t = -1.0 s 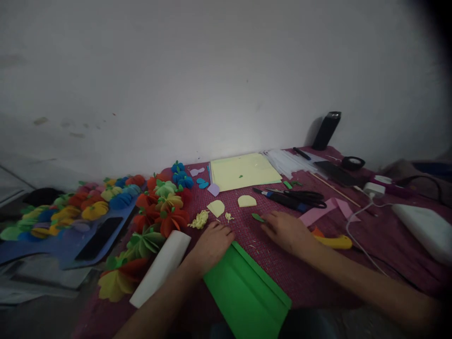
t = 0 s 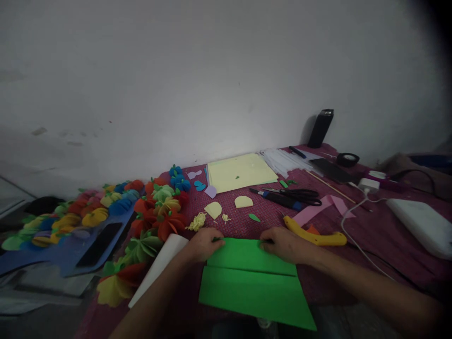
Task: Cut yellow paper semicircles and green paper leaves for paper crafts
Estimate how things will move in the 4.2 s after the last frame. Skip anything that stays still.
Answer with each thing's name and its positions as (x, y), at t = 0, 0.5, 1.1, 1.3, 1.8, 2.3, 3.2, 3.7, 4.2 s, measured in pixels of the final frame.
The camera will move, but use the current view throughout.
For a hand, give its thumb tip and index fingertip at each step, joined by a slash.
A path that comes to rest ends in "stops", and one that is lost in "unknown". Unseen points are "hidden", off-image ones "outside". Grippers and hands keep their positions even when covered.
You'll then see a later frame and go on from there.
green paper sheet: (251, 280) (253, 274) (264, 280) (262, 275) (252, 274) (246, 271) (251, 278) stops
left hand: (223, 243)/(223, 250) (219, 234)/(221, 234) (225, 233)/(230, 231) (226, 226)/(230, 222) (226, 231)/(225, 236) (220, 226)/(219, 236) (225, 245)/(227, 249) (222, 245)/(233, 235) (231, 243)/(230, 244)
right hand: (264, 245)/(266, 252) (265, 243)/(269, 252) (256, 247)/(259, 257) (255, 247)/(259, 256) (258, 248)/(264, 260) (263, 252)/(273, 265) (260, 243)/(262, 251) (257, 254)/(259, 262) (246, 253)/(250, 259)

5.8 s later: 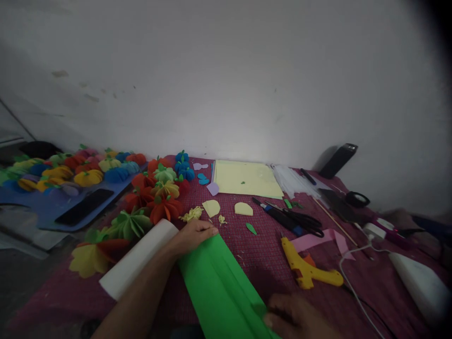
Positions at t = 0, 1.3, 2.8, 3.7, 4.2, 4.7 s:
green paper sheet: (222, 290) (225, 281) (233, 283) (229, 284) (226, 283) (230, 280)
small green paper leaf: (251, 229) (251, 229) (251, 229) (251, 228) (254, 218) (256, 220)
left hand: (220, 230)/(211, 243) (231, 242)/(233, 241) (234, 228)/(232, 228) (232, 232)/(221, 234) stops

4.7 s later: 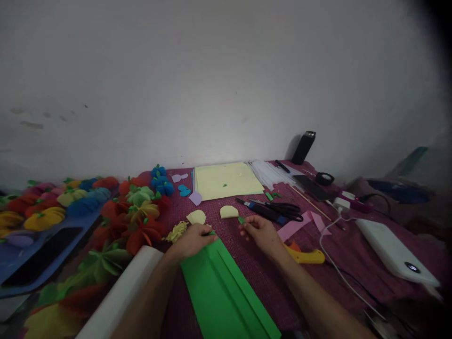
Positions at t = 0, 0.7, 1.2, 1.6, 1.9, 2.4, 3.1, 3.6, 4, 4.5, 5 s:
green paper sheet: (225, 292) (225, 293) (232, 291) (233, 298) (230, 289) (230, 295) (226, 291) (228, 279) (231, 280) (233, 288) (230, 285)
left hand: (218, 238)/(209, 245) (218, 231)/(208, 241) (212, 235)/(206, 246) (214, 235)/(216, 218) (244, 304)/(238, 265) (242, 314)/(243, 270) outside/(245, 331) outside/(242, 332) (238, 277)/(243, 256) (240, 265)/(243, 244) (240, 284)/(254, 279)
right hand: (241, 223)/(241, 225) (229, 264)/(237, 278) (267, 281)/(262, 284) (276, 294)/(271, 277) (283, 318)/(266, 296) (297, 327)/(279, 302) (253, 278)/(248, 268) (255, 279)/(251, 276) (253, 280)/(247, 277) (249, 242)/(234, 234) (269, 306)/(251, 289)

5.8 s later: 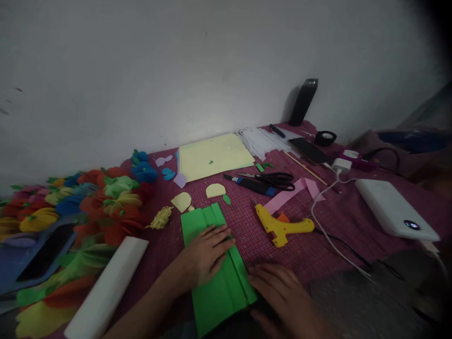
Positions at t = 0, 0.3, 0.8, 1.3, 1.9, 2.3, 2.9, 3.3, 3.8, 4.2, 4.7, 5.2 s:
green paper sheet: (215, 264) (211, 260) (215, 257) (213, 255) (212, 254) (211, 255) (211, 253) (212, 253) (212, 252) stops
small green paper leaf: (227, 200) (227, 200) (227, 200) (227, 200) (229, 205) (230, 209) (244, 247) stops
left hand: (224, 256)/(237, 244) (217, 244)/(229, 231) (229, 235)/(234, 230) (222, 258)/(236, 240) (229, 270)/(236, 244) (230, 269)/(238, 246) (230, 267)/(240, 256) (229, 270)/(243, 257) (229, 270)/(247, 258) (227, 270)/(247, 258) (224, 268)/(248, 256) (231, 267)/(241, 254)
right hand: (259, 304)/(248, 281) (254, 290)/(244, 276) (258, 255)/(253, 248) (257, 282)/(247, 267) (223, 197)/(225, 194) (228, 204)/(225, 206) (250, 246)/(245, 248) (250, 247)/(245, 248) (250, 249)/(245, 247) (252, 244)/(251, 245) (256, 286)/(249, 259) (257, 288)/(249, 260)

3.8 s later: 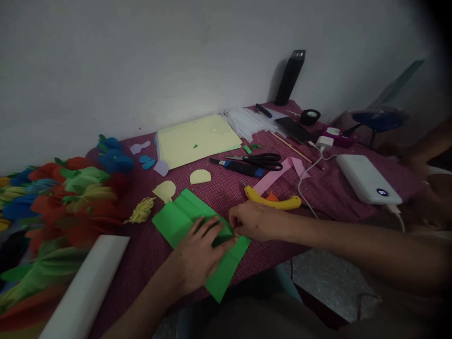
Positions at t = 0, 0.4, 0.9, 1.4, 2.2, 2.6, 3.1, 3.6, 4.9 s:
green paper sheet: (201, 239) (202, 239) (203, 237) (203, 237) (203, 247) (205, 250) (204, 264) (204, 260) (207, 257)
small green paper leaf: (234, 233) (233, 230) (233, 230) (233, 230) hidden hidden (231, 207) (220, 191) (220, 191)
left hand: (221, 255)/(237, 241) (219, 255)/(237, 241) (216, 253)/(239, 239) (222, 252)/(232, 237) (210, 222)/(211, 221) (209, 226)/(211, 225) (197, 230)/(202, 228) (198, 228)/(201, 227) (187, 231)/(189, 233)
right hand: (241, 231)/(235, 230) (243, 227)/(242, 227) (248, 265)/(240, 241) (248, 267)/(240, 242) (249, 234)/(239, 230) (245, 220)/(235, 217) (233, 203)/(228, 204) (222, 224)/(220, 223) (217, 223)/(218, 226)

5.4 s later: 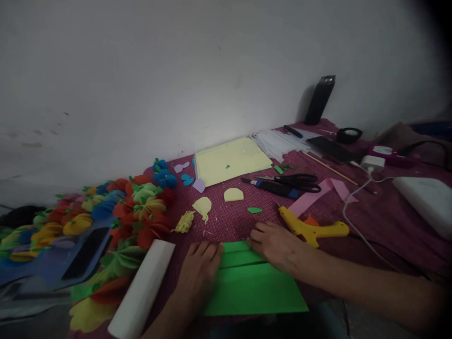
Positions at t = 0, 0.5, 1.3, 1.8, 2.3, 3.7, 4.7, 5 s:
left hand: (216, 260)/(224, 247) (196, 267)/(208, 255) (263, 290)/(248, 245) (278, 284)/(250, 241) (280, 283)/(251, 241) (255, 285)/(237, 242) (242, 284)/(229, 243) (230, 287)/(214, 247)

